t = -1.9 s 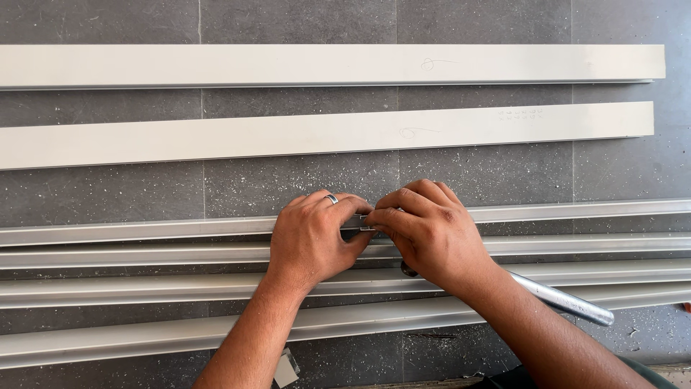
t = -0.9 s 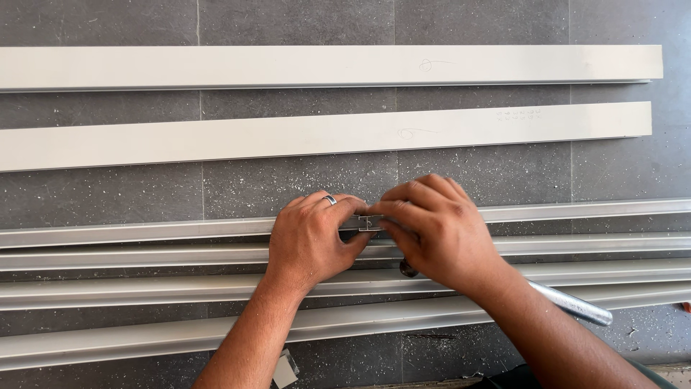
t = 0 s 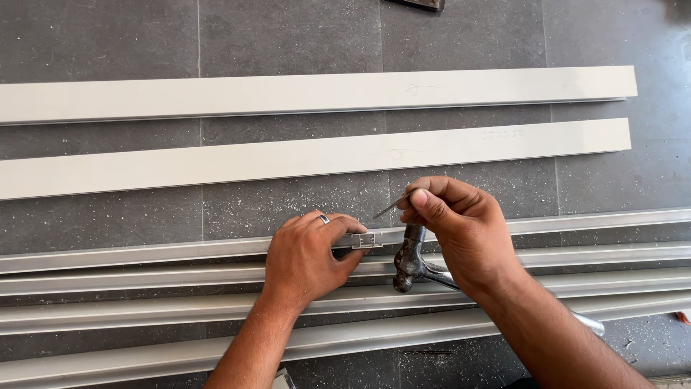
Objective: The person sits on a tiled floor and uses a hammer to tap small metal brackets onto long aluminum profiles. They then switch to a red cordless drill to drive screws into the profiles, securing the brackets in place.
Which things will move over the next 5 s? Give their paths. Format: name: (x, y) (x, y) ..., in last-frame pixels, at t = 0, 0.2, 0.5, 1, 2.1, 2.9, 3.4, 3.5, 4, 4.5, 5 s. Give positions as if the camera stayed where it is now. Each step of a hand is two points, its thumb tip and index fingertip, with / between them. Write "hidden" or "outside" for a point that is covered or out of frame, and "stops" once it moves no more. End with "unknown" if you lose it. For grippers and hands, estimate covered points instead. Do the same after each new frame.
thin metal nail: (390, 207) (391, 208) (392, 206) (374, 228) hidden hidden hidden hidden hidden hidden hidden
right hand: (419, 197)/(411, 196) (421, 196)/(412, 199) (421, 194)/(414, 202) (385, 232)/(392, 227) (368, 252)/(367, 239) (406, 230)/(409, 220) (425, 222)/(427, 212) (426, 220)/(427, 211) (427, 218)/(422, 208) (414, 222)/(413, 211) (384, 250)/(378, 230)

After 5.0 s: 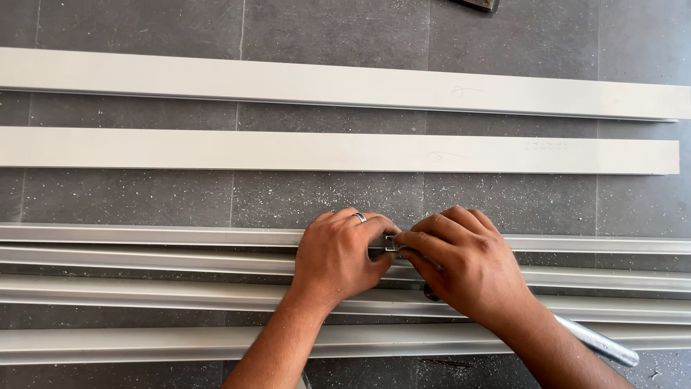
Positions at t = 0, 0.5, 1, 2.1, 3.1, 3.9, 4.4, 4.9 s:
right hand: (407, 259)/(403, 238) (404, 253)/(401, 238) (406, 253)/(400, 237) (410, 252)/(403, 233) (427, 256)/(436, 238) (408, 250)/(399, 235) (453, 220)/(438, 213) (418, 250)/(407, 229)

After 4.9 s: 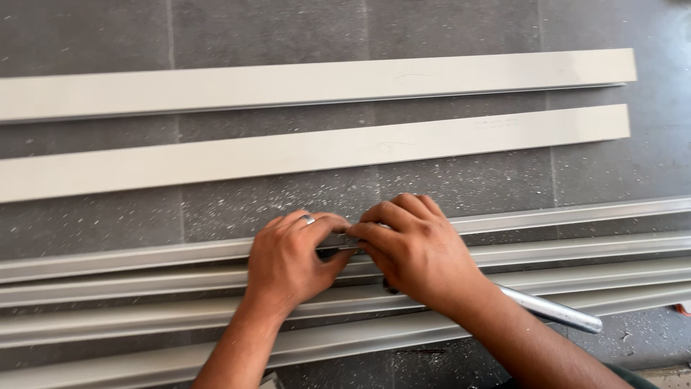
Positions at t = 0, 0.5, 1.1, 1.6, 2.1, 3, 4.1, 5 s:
ball-peen hammer with steel handle: (507, 296) (507, 296) (507, 296) (478, 266) (478, 287) (487, 251) stops
small aluminum profile piece: (348, 241) (346, 237) (357, 236) (351, 235) (346, 237) (330, 224) (358, 251) (355, 253)
left hand: (345, 253)/(343, 232) (349, 250)/(343, 231) (347, 249)/(346, 230) (347, 249)/(343, 230) (344, 248)/(342, 226) (338, 234)/(326, 220) (354, 263)/(346, 245) (352, 264)/(345, 246)
right hand: (367, 248)/(353, 229) (364, 248)/(349, 237) (417, 266)/(424, 240) (421, 256)/(426, 236) (386, 260)/(392, 221) (411, 226)/(416, 187) (412, 229)/(416, 189) (407, 231)/(412, 192)

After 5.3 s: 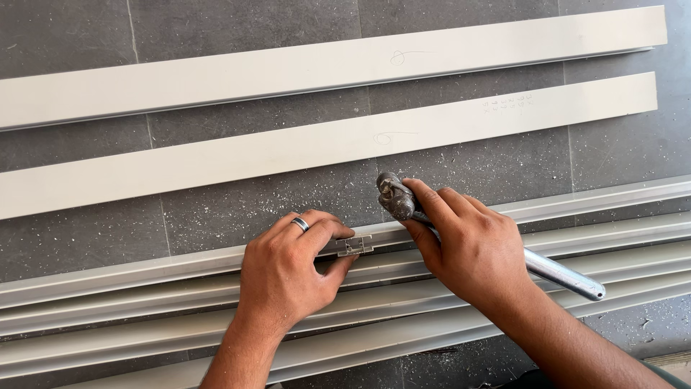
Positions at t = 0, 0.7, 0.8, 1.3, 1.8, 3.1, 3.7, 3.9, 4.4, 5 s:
ball-peen hammer with steel handle: (497, 244) (512, 244) (531, 231) (520, 150) (512, 161) stops
small aluminum profile piece: (354, 245) (352, 241) (352, 240) (352, 235) (336, 241) (339, 239) (347, 238) (342, 239) stops
left hand: (351, 258)/(342, 240) (348, 253)/(340, 237) (350, 251)/(341, 236) (349, 247)/(340, 231) (343, 251)/(337, 233) stops
right hand: (409, 223)/(413, 180) (427, 224)/(431, 190) (445, 207)/(446, 171) (455, 194)/(424, 173) (356, 251)/(343, 239) (351, 251)/(343, 235) (368, 229)/(366, 224) (360, 238)/(357, 231) (355, 247)/(351, 238) (358, 248)/(350, 241)

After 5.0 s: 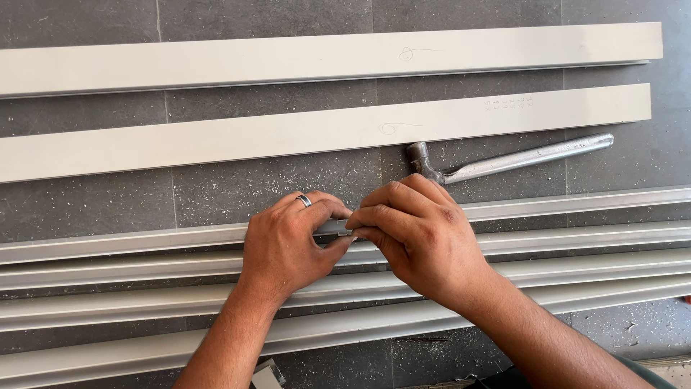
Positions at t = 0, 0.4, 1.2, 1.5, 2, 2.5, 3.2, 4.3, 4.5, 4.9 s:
small aluminum profile piece: (345, 228) (345, 228) (355, 223) (352, 226) (352, 225) (350, 224) (347, 221) (315, 185) (322, 186) (332, 191)
left hand: (347, 237)/(343, 220) (348, 238)/(343, 219) (350, 234)/(346, 218) (348, 234)/(343, 219) (347, 233)/(344, 221) (346, 232)/(344, 218) (347, 231)/(345, 216) (328, 195)/(311, 184) (334, 194)/(319, 184) (342, 205)/(331, 187)
right hand: (364, 231)/(357, 224) (362, 235)/(354, 223) (396, 194)/(391, 184) (393, 199)/(384, 188) (378, 227)/(359, 221) (375, 228)/(357, 220) (375, 226)/(355, 221) (417, 190)/(405, 181) (414, 194)/(404, 184) (413, 194)/(403, 185)

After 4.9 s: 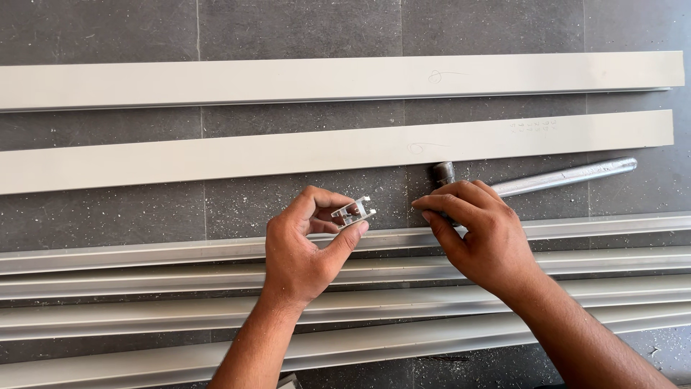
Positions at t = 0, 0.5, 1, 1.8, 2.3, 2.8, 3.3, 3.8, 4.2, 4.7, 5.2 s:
small aluminum profile piece: (353, 212) (354, 210) (355, 206) (355, 209) (354, 204) (356, 202) (359, 199) (352, 197) (353, 198) (355, 197) (421, 256)
left hand: (363, 225)/(351, 207) (363, 222)/(352, 204) (366, 220)/(354, 202) (364, 220)/(353, 203) (363, 217)/(352, 199) (365, 213)/(353, 199) (367, 213)/(357, 198) (361, 213)/(350, 196) (364, 212)/(351, 196) (365, 213)/(352, 196) (417, 281)/(420, 259)
right hand: (431, 214)/(422, 205) (426, 221)/(417, 211) (425, 219)/(417, 210) (428, 215)/(418, 206) (427, 213)/(418, 205) (427, 211)/(419, 202) (430, 212)/(421, 204) (430, 219)/(420, 209) (424, 220)/(416, 210) (423, 221)/(414, 211) (421, 256)/(407, 228)

